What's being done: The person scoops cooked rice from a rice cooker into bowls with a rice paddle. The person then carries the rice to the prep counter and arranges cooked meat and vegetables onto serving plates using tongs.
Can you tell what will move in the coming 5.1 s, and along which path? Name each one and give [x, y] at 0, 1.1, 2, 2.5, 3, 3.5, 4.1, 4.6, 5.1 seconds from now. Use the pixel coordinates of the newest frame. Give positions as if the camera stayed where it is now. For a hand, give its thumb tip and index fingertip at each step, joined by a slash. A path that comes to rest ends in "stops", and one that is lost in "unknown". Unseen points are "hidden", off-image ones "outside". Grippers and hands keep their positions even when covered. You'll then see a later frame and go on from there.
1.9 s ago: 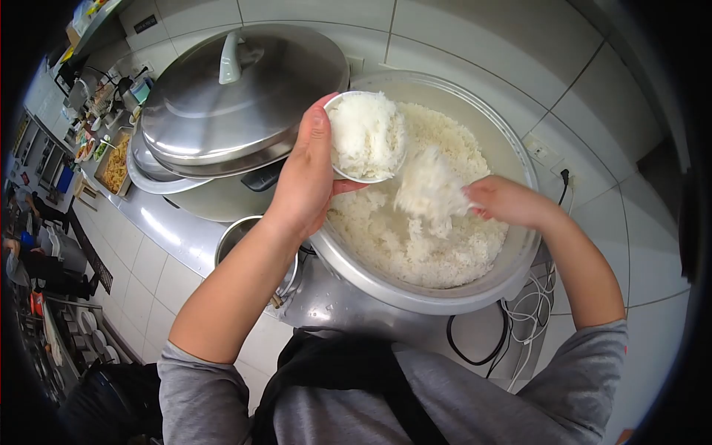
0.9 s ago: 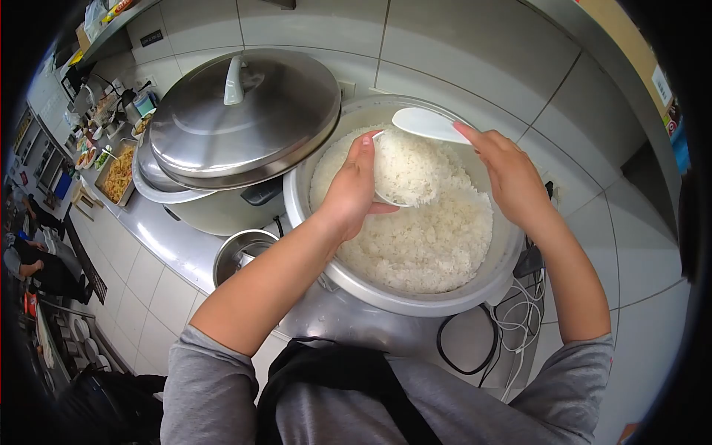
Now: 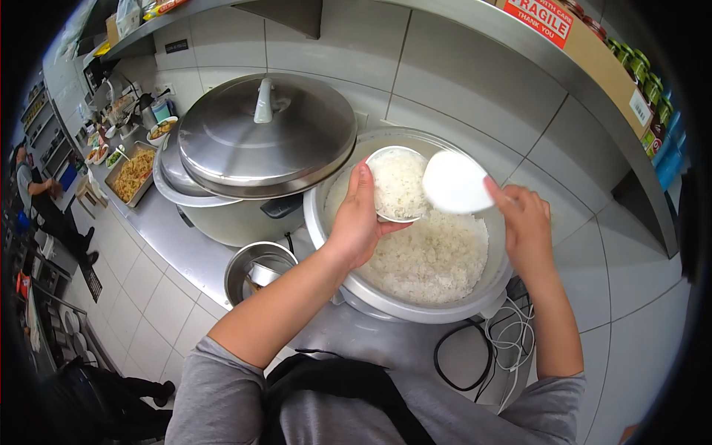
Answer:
small white bowl of rice: [397, 184] [396, 200] [174, 245] [120, 308] [118, 303] [122, 332] [75, 301] [58, 260] [48, 241]
white rice paddle: [458, 184] [430, 207] [315, 180] [247, 275] [247, 275] [247, 275] hidden hidden hidden
steel rice cooker lid: [267, 136] [267, 136] [267, 136] [249, 135] [383, 183] [402, 208] [235, 186] hidden hidden
left hand: [361, 165]/[382, 165] [353, 186]/[373, 175] [138, 257]/[180, 226] [105, 314]/[122, 308] [101, 311]/[120, 302] [104, 342]/[122, 328] [64, 310]/[77, 298] [50, 266]/[59, 259] [42, 245]/[48, 241]
right hand: [510, 211]/[488, 180] [460, 239]/[452, 204] [311, 278]/[288, 233] [229, 97]/[239, 89] [410, 119]/[402, 95] [441, 164]/[434, 142] [217, 67]/[237, 47] [110, 237]/[113, 238] [92, 210]/[95, 210]

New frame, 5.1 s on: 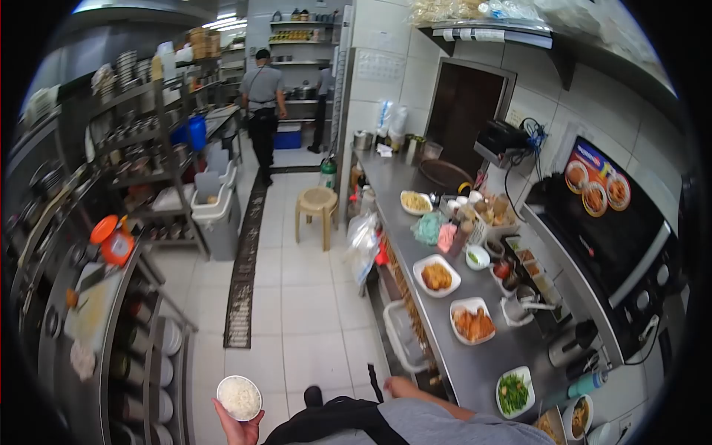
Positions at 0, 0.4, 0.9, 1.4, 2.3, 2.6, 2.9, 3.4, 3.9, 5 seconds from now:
small white bowl of rice: [238, 398] [308, 207] [321, 165] [370, 156] [397, 181] stops
paper order ticket: hidden hidden [449, 36] [449, 36] [449, 39] [413, 87] [389, 120] [386, 147] stops
left hand: [211, 398]/[235, 388] [289, 198]/[308, 207] [310, 157]/[323, 167] [368, 148]/[375, 157] [440, 41]/[440, 44] [408, 73]/[410, 68] [390, 120]/[390, 119] [387, 149]/[383, 143] [385, 147]/[388, 135] [317, 180]/[325, 177]
right hand: [383, 390]/[385, 388] [374, 276]/[371, 274] [415, 226]/[423, 225] [420, 239]/[432, 236] [420, 233]/[420, 235] [407, 231]/[416, 232] [402, 227]/[405, 230] [367, 221]/[373, 221] [315, 251]/[319, 259] [379, 274]/[376, 274]

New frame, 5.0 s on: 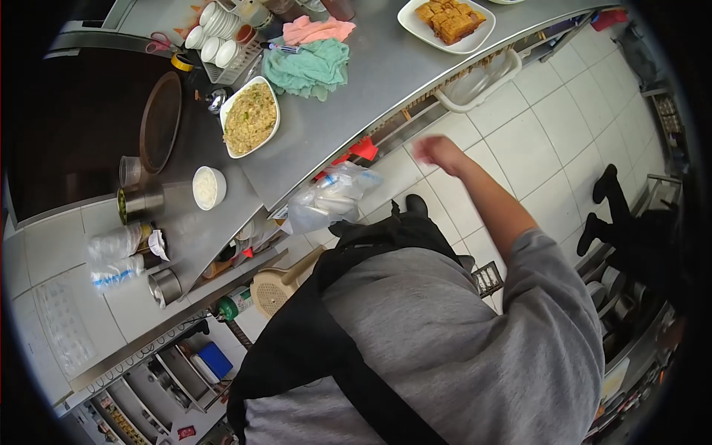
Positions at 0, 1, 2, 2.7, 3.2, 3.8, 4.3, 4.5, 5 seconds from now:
small white bowl of rice: [208, 188] [208, 188] [208, 188] [217, 186] [209, 177] [193, 161] stops
wooden clothespin: hidden [387, 131] [274, 86] [305, 106] [231, 95] [519, 46] outside outside outside
left hand: [278, 328]/[262, 318] [203, 204]/[167, 186] [226, 127]/[231, 111] [211, 217]/[193, 172] [208, 196]/[171, 169] [238, 130]/[191, 112] outside outside [378, 6]/outside
right hand: [420, 138]/[414, 145] [394, 138]/[396, 138] [282, 84]/[285, 89] [317, 109]/[311, 116] [236, 99]/[243, 100] [536, 55]/[526, 55] outside/[540, 7] outside/[504, 3] outside

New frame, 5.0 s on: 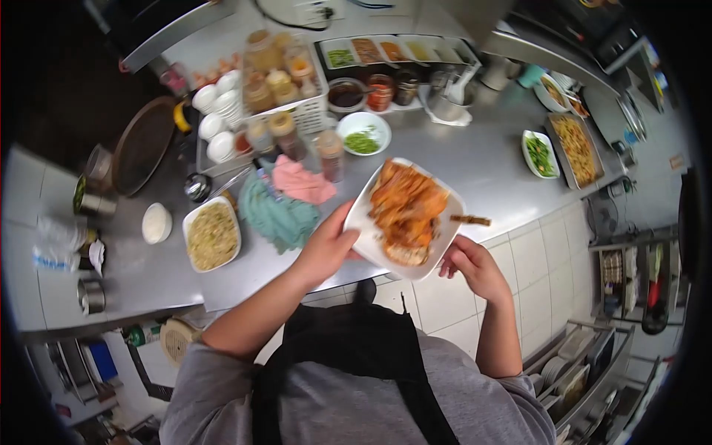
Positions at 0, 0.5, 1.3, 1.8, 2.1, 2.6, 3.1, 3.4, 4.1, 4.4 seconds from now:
wooden clothespin: [471, 220] [301, 256] [298, 252] [296, 249] [295, 249] [293, 247] [251, 254] [228, 258] [226, 269] [227, 267]
white dish of roast chicken: [405, 217] [272, 273] [260, 267] [267, 265] [265, 266] [266, 268] [234, 283] [217, 289] [214, 291] [224, 287]
squeeze bottle of brown sauce: [330, 156] [340, 150] [281, 255] [340, 271] [353, 294] [331, 305] [337, 158] stops
squeeze bottle of dark sauce: [261, 139] [261, 139] [261, 139] [261, 139] [261, 139] [261, 139] [261, 139] [262, 142] [267, 244] [256, 278]
left hand: [358, 231]/[361, 200] [250, 297]/[246, 274] [250, 289]/[243, 263] [251, 286]/[245, 262] [248, 287]/[243, 262] [246, 290]/[243, 268] [220, 309]/[216, 287] [206, 318]/[200, 295] [208, 319]/[197, 295] [219, 315]/[206, 288]
right hand: [450, 247]/[440, 243] [323, 147]/[332, 135] [262, 278]/[266, 259] [291, 284]/[298, 264] [304, 306]/[314, 291] [294, 296]/[300, 271] [314, 156]/[341, 134] [244, 160]/[273, 140] [233, 260]/[223, 224] [237, 300]/[228, 274]

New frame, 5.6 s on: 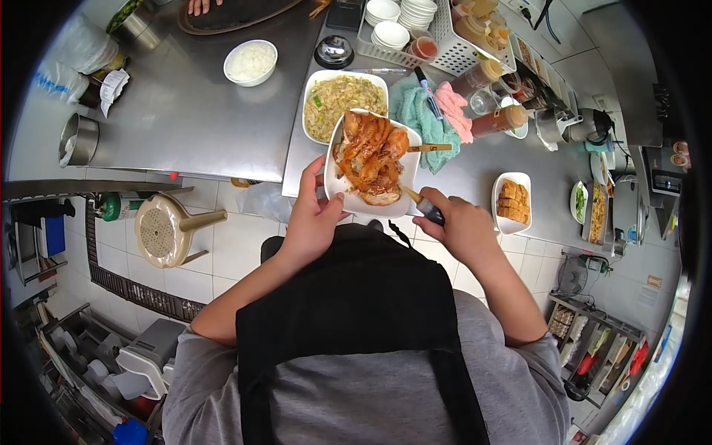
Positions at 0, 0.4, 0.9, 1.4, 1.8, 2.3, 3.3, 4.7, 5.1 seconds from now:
wooden clothespin: [429, 148] [328, 60] [191, 42] [197, 39] [197, 39] [197, 39] [197, 39] hidden hidden
white dish of roast chicken: [373, 162] [271, 112] [169, 80] [172, 72] stops
squeeze bottle of dark sauce: [431, 209] [399, 200] [458, 193] [475, 76] [451, 62] stops
white dish of green vegetables: [580, 201] [580, 201] [580, 201] [580, 201] [580, 201] [581, 202] [436, 165] hidden hidden
left hand: [339, 194]/[327, 157] [237, 156]/[228, 133] [150, 107]/[155, 102] [207, 146]/[186, 138] [354, 172]/[348, 143] [412, 184]/[428, 156] [400, 156]/[400, 158] [527, 279]/[518, 274] [541, 286]/[535, 283]
right hand: [421, 223]/[429, 197] [388, 207]/[411, 168] [457, 193]/[485, 178] [475, 78]/[497, 61] [531, 96]/[552, 83] [577, 211]/[571, 204] [545, 201]/[547, 192] [505, 368]/[509, 370] [536, 361]/[535, 365]

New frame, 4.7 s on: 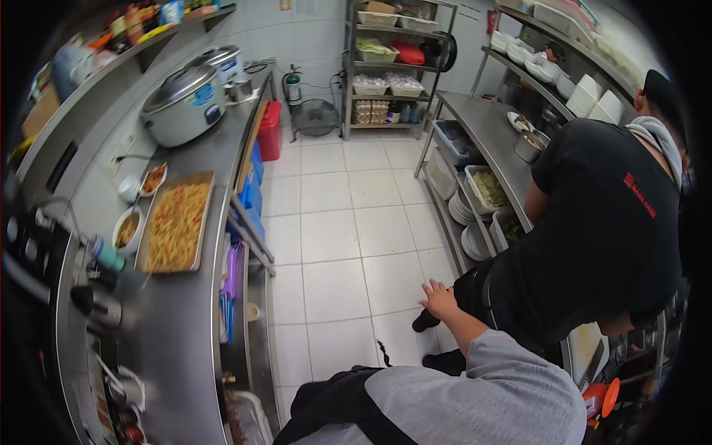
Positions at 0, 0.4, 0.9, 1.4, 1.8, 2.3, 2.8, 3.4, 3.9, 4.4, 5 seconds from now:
empty white dish: [503, 38] [503, 38] [503, 38] [503, 38] [509, 36] hidden hidden [462, 216] [324, 395] outside hidden
round plate of beef and rice: [520, 122] [520, 122] [520, 122] [520, 122] [516, 123] hidden hidden [303, 224] [194, 306] [158, 312] [133, 340]
left hand: [260, 398]/[264, 397] [290, 279]/[290, 289] [413, 68]/[415, 66] [497, 36]/[501, 34] [506, 33]/[506, 34] unknown
right hand: [419, 304]/[424, 287] [410, 205]/[418, 199] [470, 147]/[470, 150] [509, 127]/[508, 132] [516, 124]/[516, 128] unknown

